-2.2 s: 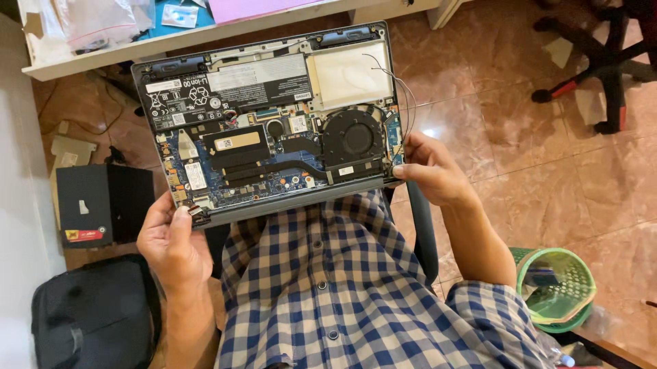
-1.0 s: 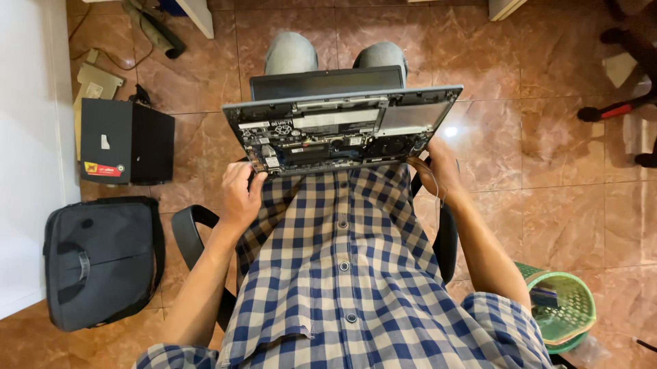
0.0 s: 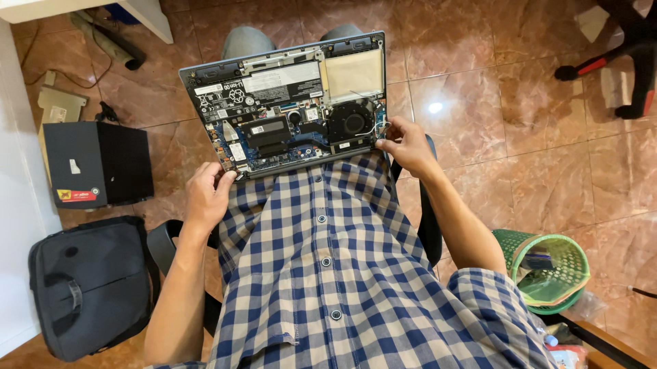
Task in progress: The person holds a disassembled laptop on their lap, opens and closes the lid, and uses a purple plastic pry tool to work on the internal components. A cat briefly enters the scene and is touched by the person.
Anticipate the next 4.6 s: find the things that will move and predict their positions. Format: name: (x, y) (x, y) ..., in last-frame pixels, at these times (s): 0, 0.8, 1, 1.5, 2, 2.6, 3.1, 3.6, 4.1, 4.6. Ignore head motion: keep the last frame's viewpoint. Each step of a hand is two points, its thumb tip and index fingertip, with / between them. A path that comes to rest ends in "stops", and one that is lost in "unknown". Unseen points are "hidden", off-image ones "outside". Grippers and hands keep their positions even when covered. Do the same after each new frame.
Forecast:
disassembled laptop: (292, 109) (292, 110) (292, 110) (298, 118) (298, 120) (300, 116) (297, 119) (298, 118) (295, 120) (294, 108)
left hand: (233, 173)/(226, 177) (232, 174)/(229, 175) (231, 174)/(228, 172) (232, 175)/(229, 160) (220, 162)/(225, 154) (218, 163)/(219, 150) (229, 173)/(220, 152) (233, 170)/(221, 150) (230, 188)/(222, 164) (229, 162)/(218, 144)
right hand: (377, 142)/(381, 129) (385, 132)/(381, 127) (383, 133)/(379, 124) (382, 132)/(381, 120) (386, 134)/(386, 119) (382, 133)/(383, 120) (382, 133)/(380, 118) (383, 132)/(381, 118) (400, 91)/(398, 75) (300, 52)/(308, 56)

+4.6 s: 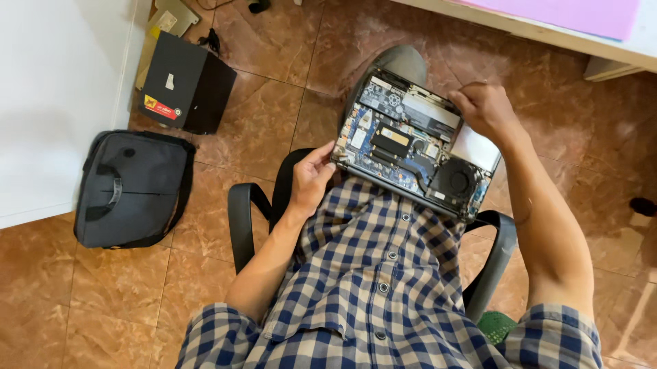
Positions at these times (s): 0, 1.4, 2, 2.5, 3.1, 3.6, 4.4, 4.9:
disassembled laptop: (419, 144) (519, 100) outside outside stops
left hand: (335, 164)/(333, 142) (425, 54)/(407, 41) outside outside outside outside outside (458, 8)/outside
right hand: (452, 94)/(455, 100) outside/(645, 96) outside outside outside outside outside outside

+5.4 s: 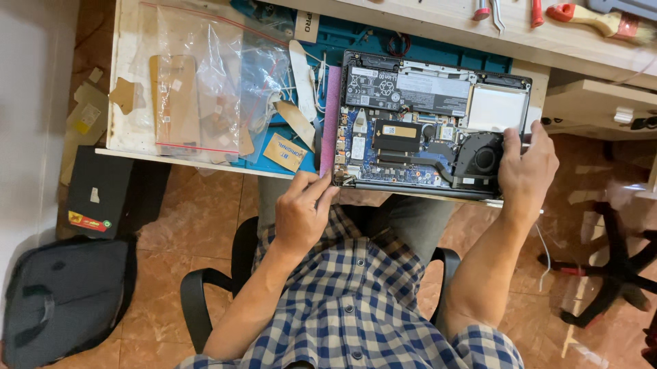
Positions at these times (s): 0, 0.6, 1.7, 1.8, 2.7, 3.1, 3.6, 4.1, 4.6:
left hand: (336, 187)/(331, 172) (342, 188)/(332, 174) (332, 186)/(330, 169) (331, 180)/(330, 165) (499, 114)/(492, 79) (503, 99)/(484, 66) (507, 90)/(478, 71) (495, 89)/(471, 70) (486, 95)/(473, 66)
right hand: (510, 127)/(537, 119) (440, 153)/(483, 123) (383, 252)/(385, 249) (427, 236)/(429, 245) (499, 204)/(513, 193) (494, 199)/(509, 192) (498, 203)/(522, 191) (502, 207)/(518, 197) (520, 202)/(519, 199)

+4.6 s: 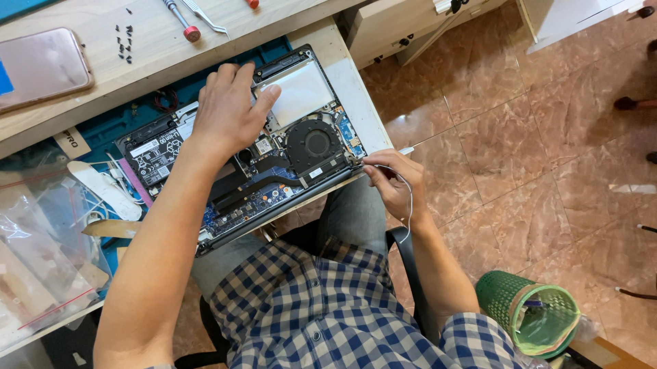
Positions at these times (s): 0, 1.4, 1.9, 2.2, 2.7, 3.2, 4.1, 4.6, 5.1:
left hand: (274, 90)/(253, 69) (189, 252)/(176, 245) (192, 258)/(188, 260) (192, 244)/(189, 248) (194, 246)/(191, 248) (191, 257)/(191, 257) (183, 248)/(190, 248) (184, 247)/(190, 248) (189, 232)/(179, 235)
right hand: (364, 166)/(363, 163) (238, 254)/(232, 249) (226, 249)/(223, 244) (228, 248)/(225, 244) (226, 249)/(221, 243) (200, 233)/(196, 233) (183, 266)/(190, 259) (180, 268)/(189, 256) (183, 258)/(191, 249)

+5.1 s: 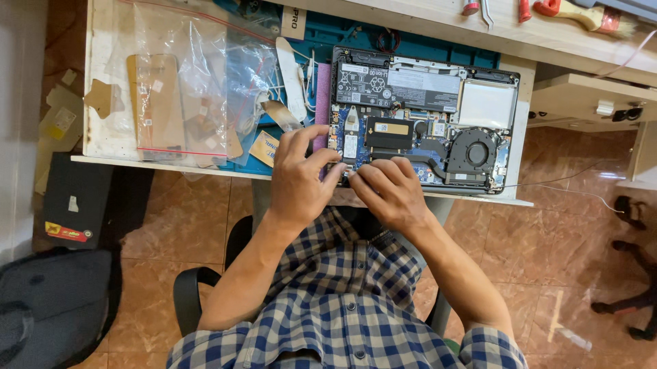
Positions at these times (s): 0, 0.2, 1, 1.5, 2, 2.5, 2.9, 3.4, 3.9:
left hand: (343, 161)/(336, 158) (342, 161)/(335, 157) (333, 174)/(336, 172) (334, 183)/(344, 173) stops

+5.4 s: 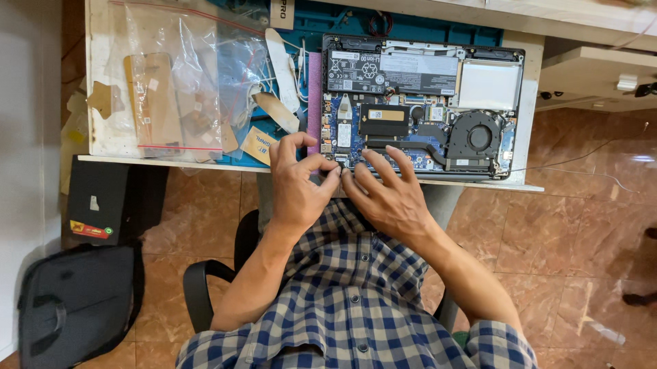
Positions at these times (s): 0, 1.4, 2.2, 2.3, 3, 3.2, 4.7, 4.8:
left hand: (335, 168)/(333, 166) (336, 164)/(330, 169) (312, 161)/(323, 155) (312, 162)/(322, 155) (318, 161)/(324, 158) (319, 162)/(324, 159) (352, 184)/(351, 164) (369, 186)/(370, 169)
right hand: (352, 178)/(347, 175) (353, 188)/(354, 180) (337, 196)/(346, 164) (333, 196)/(342, 162) (330, 190)/(341, 163) (332, 189)/(343, 162) (478, 213)/(476, 209) (492, 216)/(490, 211)

